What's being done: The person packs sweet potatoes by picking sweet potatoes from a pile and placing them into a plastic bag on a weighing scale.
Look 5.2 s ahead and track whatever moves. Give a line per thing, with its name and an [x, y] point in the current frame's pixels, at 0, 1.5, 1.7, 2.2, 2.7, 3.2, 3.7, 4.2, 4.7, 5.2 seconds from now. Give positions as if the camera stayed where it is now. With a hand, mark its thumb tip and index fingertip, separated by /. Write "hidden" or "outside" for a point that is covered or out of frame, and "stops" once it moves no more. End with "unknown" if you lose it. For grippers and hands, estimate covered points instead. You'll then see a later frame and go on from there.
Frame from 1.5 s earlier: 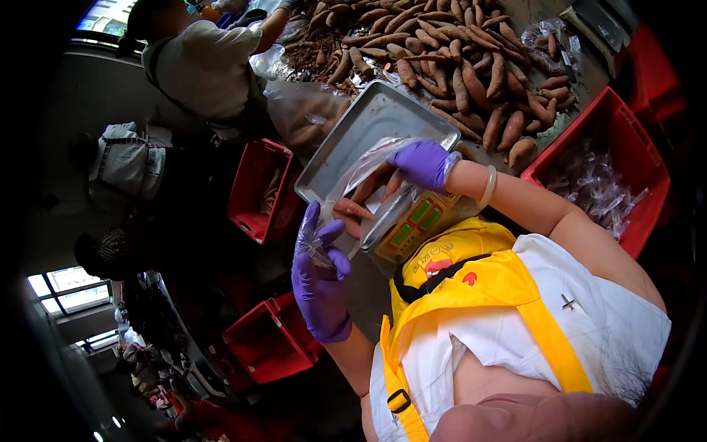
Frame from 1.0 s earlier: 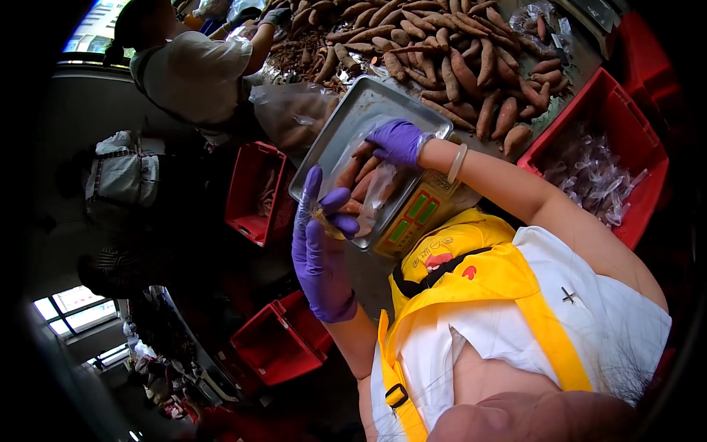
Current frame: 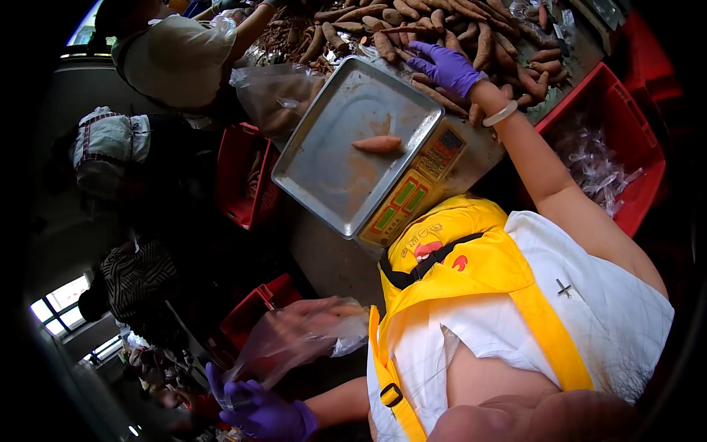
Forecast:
clear plastic bag of sweet potatoes: [300, 331] [360, 177] [375, 167] [378, 160] [384, 155] [385, 133] [385, 121] [375, 127] [362, 108] [330, 186]
small tapered sweet potato: [378, 144] [340, 157] hidden hidden hidden hidden hidden hidden hidden hidden
small orange sweet potato: hidden hidden hidden hidden hidden hidden hidden hidden outside [358, 111]
left hand: [223, 414]/[202, 373] [277, 260]/[270, 207] [293, 251]/[291, 212] [311, 238]/[311, 204] [316, 224]/[321, 194] [322, 196]/[327, 174] [337, 148]/[344, 142] [321, 155]/[332, 151] [288, 147]/[297, 140] [212, 332]/[199, 287]
right hand: [408, 64]/[409, 46] [368, 163]/[353, 152] [406, 152]/[397, 147] [462, 80]/[459, 74] [480, 53]/[476, 42] [453, 10]/[459, 0] outside outside outside [365, 115]/[339, 104]

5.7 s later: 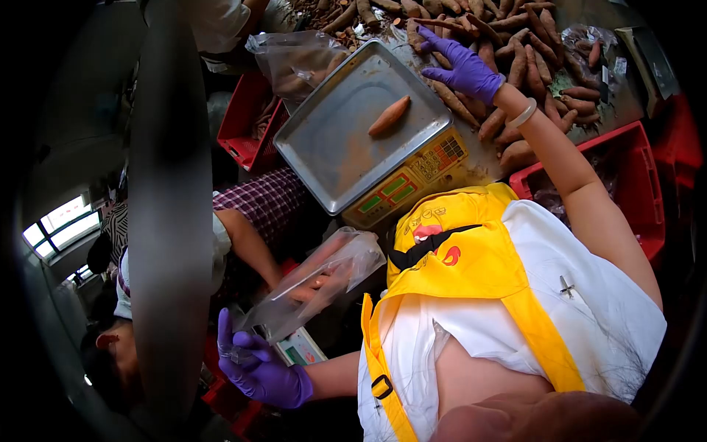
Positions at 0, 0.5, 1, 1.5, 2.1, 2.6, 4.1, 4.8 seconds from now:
clear plastic bag of sweet potatoes: [320, 278] [313, 249] [330, 177] [339, 159] [344, 151] [347, 146] [347, 145] [317, 149]
small orange sweet potato: [389, 116] [383, 119] [377, 93] [179, 72] hidden hidden hidden hidden
thick brown sweet potato: hidden hidden hidden hidden hidden hidden outside [323, 172]
left hand: [216, 362]/[216, 320] [186, 365]/[172, 285] [212, 251]/[228, 190] [287, 223]/[292, 185] [276, 175]/[290, 157] [303, 130]/[319, 130] [313, 141]/[329, 138] [262, 194]/[270, 154]
right hand: [424, 71]/[418, 27] [380, 107]/[362, 71] [380, 97]/[375, 83] [212, 104]/[178, 48] outside outside outside [335, 175]/[307, 160]

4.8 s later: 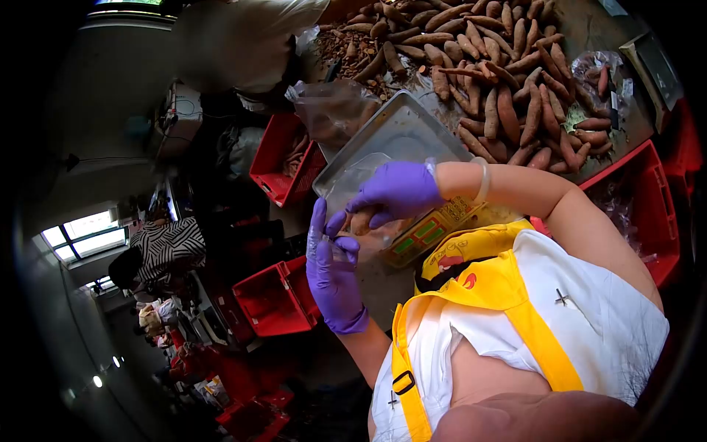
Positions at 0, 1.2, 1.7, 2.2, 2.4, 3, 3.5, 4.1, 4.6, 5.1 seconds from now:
clear plastic bag of sweet potatoes: [365, 204] [380, 250] [380, 236] [382, 236] [382, 213] [421, 207] [417, 208] [406, 200] [413, 186] [384, 197]
thick brown sweet potato: [362, 219] [370, 217] [370, 217] [370, 217] [370, 217] [370, 217] [370, 217] [370, 217] [370, 217] [372, 198]
left hand: [320, 243]/[322, 206] [339, 302]/[304, 292] [354, 272]/[357, 262] [315, 276]/[325, 231] [311, 274]/[323, 230] [362, 231]/[362, 203] [367, 225]/[367, 197] [333, 246]/[337, 216] [338, 244]/[338, 211] [331, 254]/[330, 223]
right hand: [377, 224]/[351, 210] [421, 224]/[409, 217] [411, 234]/[405, 233] [389, 237]/[381, 227] [383, 201]/[382, 193] [416, 218]/[413, 209] [444, 219]/[443, 211] [540, 131]/[544, 117] [510, 119]/[522, 92] [373, 204]/[366, 199]

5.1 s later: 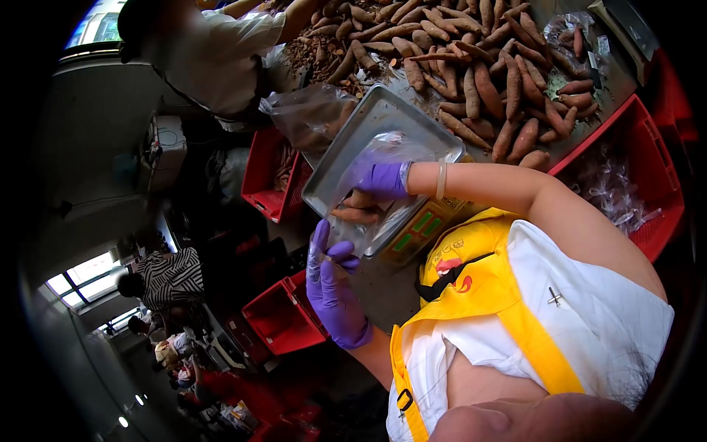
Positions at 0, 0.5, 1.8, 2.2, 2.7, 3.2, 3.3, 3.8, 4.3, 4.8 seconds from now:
clear plastic bag of sweet potatoes: [370, 193] [358, 200] [384, 177] [387, 177] [387, 180] [388, 179] [388, 178] [387, 180] [372, 190] [363, 209]
thick brown sweet potato: [362, 198] [363, 173] [374, 168] stops
small slender sweet potato: hidden hidden [438, 110] [453, 94] [454, 91] [454, 93] [455, 92] [456, 96] hidden hidden
left hand: [323, 261]/[318, 229] [309, 254]/[300, 224] [347, 232]/[336, 210] [353, 235]/[343, 212] [356, 241]/[345, 220] [358, 245]/[358, 226] [358, 245]/[359, 227] [360, 245]/[350, 223] [354, 246]/[343, 225] [325, 254]/[317, 230]
right hand: [363, 204]/[356, 200] [366, 172]/[365, 165] [442, 100]/[433, 107] [456, 95]/[440, 81] [457, 86]/[451, 88] [460, 88]/[450, 94] [461, 87]/[450, 92] [463, 88]/[450, 94] [515, 58]/[519, 17] [301, 162]/[274, 156]

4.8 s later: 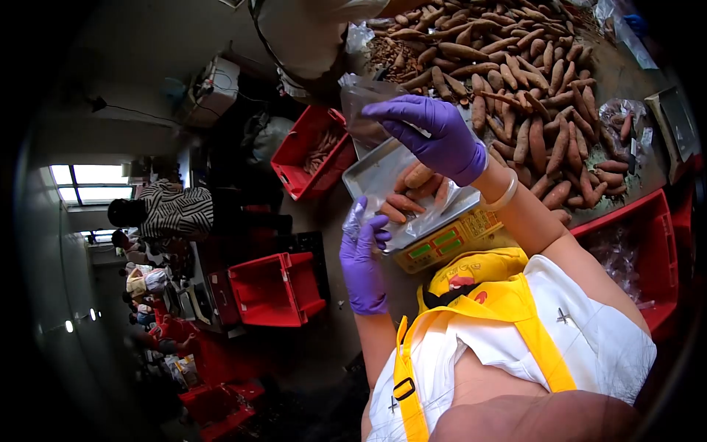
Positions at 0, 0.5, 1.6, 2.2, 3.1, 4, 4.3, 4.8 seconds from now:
left hand: [368, 224]/[364, 202] [363, 220]/[360, 196] [379, 218]/[380, 194] [383, 220]/[382, 197] [391, 217]/[390, 195] [410, 213]/[405, 192] [408, 217]/[408, 199] [405, 225]/[401, 209]
right hand: [389, 131]/[372, 115] [420, 193]/[417, 176] [445, 181]/[441, 187] [435, 187]/[423, 169] [574, 149]/[582, 125] [616, 169]/[622, 161] [607, 173]/[612, 159] [620, 172]/[622, 160]

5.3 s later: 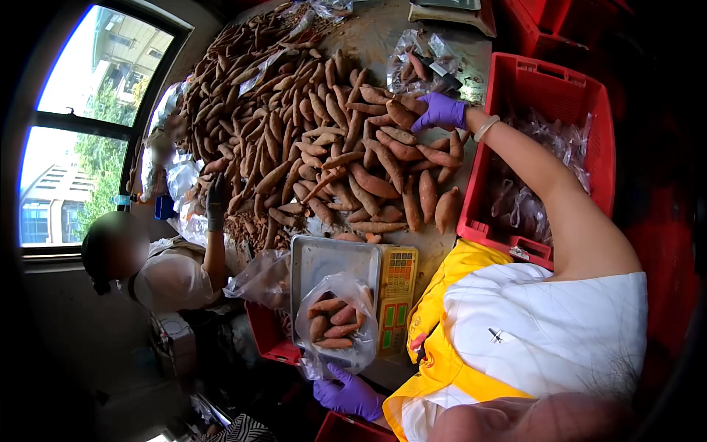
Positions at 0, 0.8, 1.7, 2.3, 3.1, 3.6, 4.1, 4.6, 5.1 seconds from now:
stout sweet potato with cut end: [402, 114] [327, 308] [229, 364] hidden hidden hidden hidden hidden hidden
long brown sweet potato: [418, 105] [355, 253] [353, 247] [323, 353] [325, 321] [325, 321] [325, 321] [325, 321] hidden
left hand: [332, 364]/[312, 368] [313, 322]/[322, 295] [264, 370]/[251, 355] [312, 364]/[289, 365] [322, 380]/[301, 376] [330, 370]/[284, 396] [308, 382]/[308, 372] [300, 387]/[299, 370] [298, 387]/[294, 370]
right hand: [415, 130]/[414, 121] [348, 264]/[337, 265] [365, 251]/[336, 241] [341, 345]/[308, 345] [333, 315]/[324, 314] [333, 310]/[316, 312] [325, 329]/[328, 321] [356, 301]/[341, 306] [326, 336]/[312, 343]

